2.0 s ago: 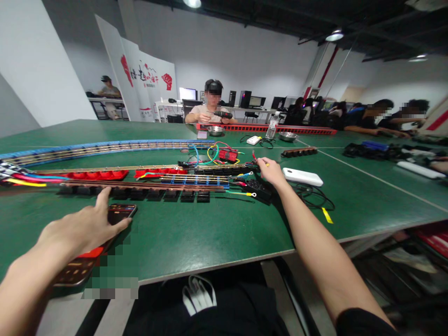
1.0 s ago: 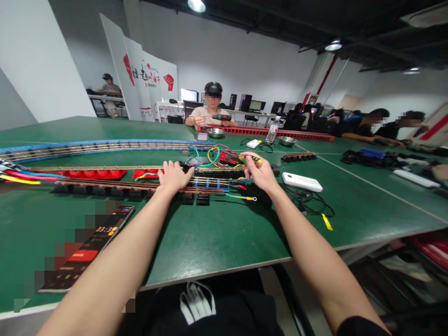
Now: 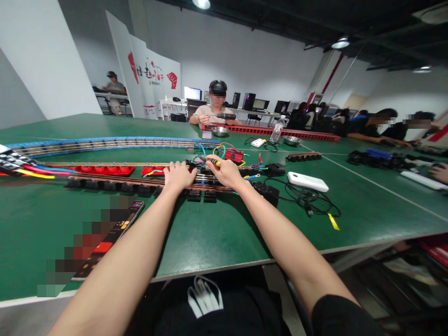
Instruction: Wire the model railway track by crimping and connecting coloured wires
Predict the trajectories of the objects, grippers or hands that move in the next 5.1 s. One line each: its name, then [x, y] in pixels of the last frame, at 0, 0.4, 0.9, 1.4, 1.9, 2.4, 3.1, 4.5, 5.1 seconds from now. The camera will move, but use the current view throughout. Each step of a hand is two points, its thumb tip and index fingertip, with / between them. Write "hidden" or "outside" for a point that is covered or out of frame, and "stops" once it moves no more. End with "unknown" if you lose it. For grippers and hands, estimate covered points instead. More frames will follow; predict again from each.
right hand: [207, 163]/[205, 160] [214, 162]/[212, 159] [216, 156]/[211, 161] [222, 159]/[217, 161] [209, 172]/[205, 168] [208, 180]/[212, 181] [206, 162]/[210, 166] [212, 172]/[204, 158] [209, 166]/[202, 164]

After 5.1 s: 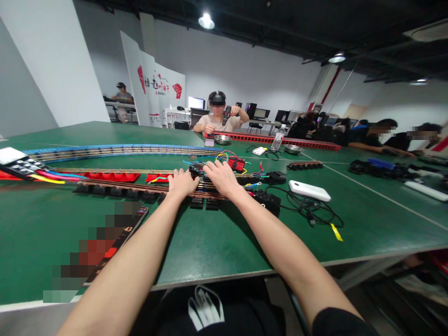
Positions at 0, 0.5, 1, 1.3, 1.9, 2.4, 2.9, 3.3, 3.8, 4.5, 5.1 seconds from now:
yellow-handled pliers: [209, 170] [211, 172] [221, 172] [222, 171] [221, 173] [238, 171] [235, 177] [224, 176] stops
right hand: [212, 173]/[205, 172] [210, 181]/[213, 175] [215, 169]/[220, 172] [220, 167]/[224, 171] [216, 166]/[220, 171] [236, 154]/[234, 168] [226, 166]/[230, 173] [218, 188]/[228, 177] [216, 174]/[227, 174] [217, 178]/[224, 172] [219, 176]/[226, 174]

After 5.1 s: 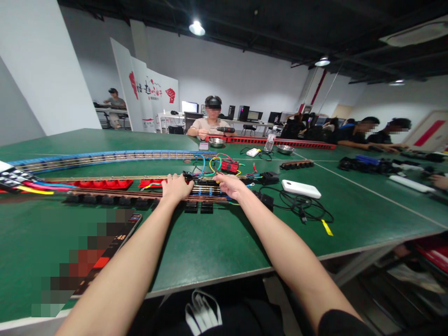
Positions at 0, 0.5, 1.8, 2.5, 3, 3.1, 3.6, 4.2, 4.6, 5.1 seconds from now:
yellow-handled pliers: [218, 177] [216, 175] [215, 177] [221, 178] [233, 189] [240, 187] [253, 224] [244, 214] [240, 210] [241, 207]
left hand: [193, 180]/[184, 178] [193, 180]/[184, 179] [193, 180]/[184, 179] [193, 180]/[184, 178] [193, 180]/[184, 178] [193, 180]/[184, 178] [193, 180]/[184, 178] [187, 178]/[185, 170] [207, 181]/[206, 174] [210, 183]/[206, 174]
right hand: [212, 179]/[219, 177] [210, 191]/[214, 178] [214, 189]/[214, 172] [213, 180]/[218, 187] [222, 174]/[224, 189] [236, 172]/[231, 185] [263, 210]/[250, 222] [240, 214]/[238, 222] [236, 219]/[241, 225] [237, 213]/[241, 219]

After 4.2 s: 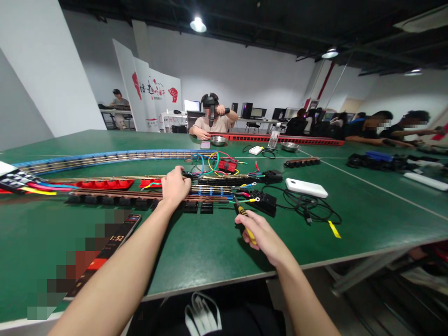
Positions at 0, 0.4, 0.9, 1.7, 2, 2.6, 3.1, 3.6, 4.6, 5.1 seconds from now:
yellow-handled pliers: [243, 216] [239, 211] [241, 208] [239, 207] [239, 207] [236, 209] [238, 209] [242, 209] [252, 193] [246, 194]
left hand: [186, 177]/[184, 170] [206, 181]/[205, 173] [209, 183]/[205, 173] [219, 194]/[210, 182] stops
right hand: [238, 216]/[237, 224] [234, 220]/[241, 227] [236, 215]/[241, 220] [234, 209]/[244, 215] [232, 208]/[242, 214] [230, 218]/[240, 219] [230, 212]/[238, 217] [243, 200]/[246, 207] [249, 181]/[251, 192] [249, 182]/[245, 191]

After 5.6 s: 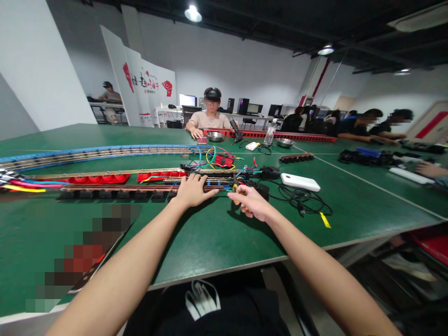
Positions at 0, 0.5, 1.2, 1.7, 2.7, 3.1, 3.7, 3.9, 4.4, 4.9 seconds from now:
yellow-handled pliers: [237, 190] [234, 191] [243, 190] [253, 183] [251, 193] [248, 195] [236, 197] [238, 197] [239, 197] [241, 195]
black connector block with wires: [260, 190] [260, 190] [260, 190] [260, 190] [260, 190] [260, 190] [262, 180] [263, 178] [261, 176] [260, 188]
right hand: [228, 193]/[238, 196] [228, 195]/[235, 198] [244, 179]/[245, 187] [257, 172]/[253, 185] [251, 184]/[248, 188] [246, 187]/[248, 189] [230, 206]/[232, 191] [230, 211]/[232, 194] [234, 212]/[232, 195] [240, 201]/[237, 189]

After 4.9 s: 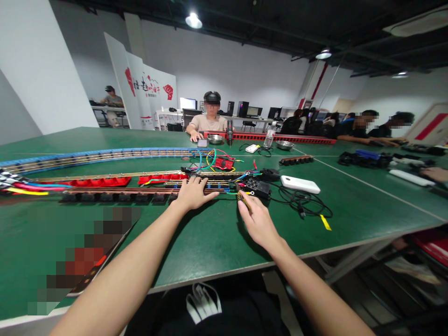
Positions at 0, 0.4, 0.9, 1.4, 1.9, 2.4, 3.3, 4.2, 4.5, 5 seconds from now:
yellow-handled pliers: [242, 197] [244, 197] [250, 201] [247, 200] [276, 161] [274, 179] [275, 180] [272, 180] [269, 183] [264, 181]
black plug with red and blue wires: [271, 175] [271, 175] [271, 175] [271, 175] [271, 175] [271, 175] [271, 175] [272, 172] [274, 167] [270, 157]
right hand: [240, 203]/[237, 191] [246, 200]/[239, 191] [257, 192]/[252, 194] [245, 191]/[242, 201] [280, 154]/[272, 164] [277, 168]/[271, 180] [282, 165]/[270, 180] [269, 175]/[269, 181] [264, 178]/[265, 181] [261, 186]/[260, 179]

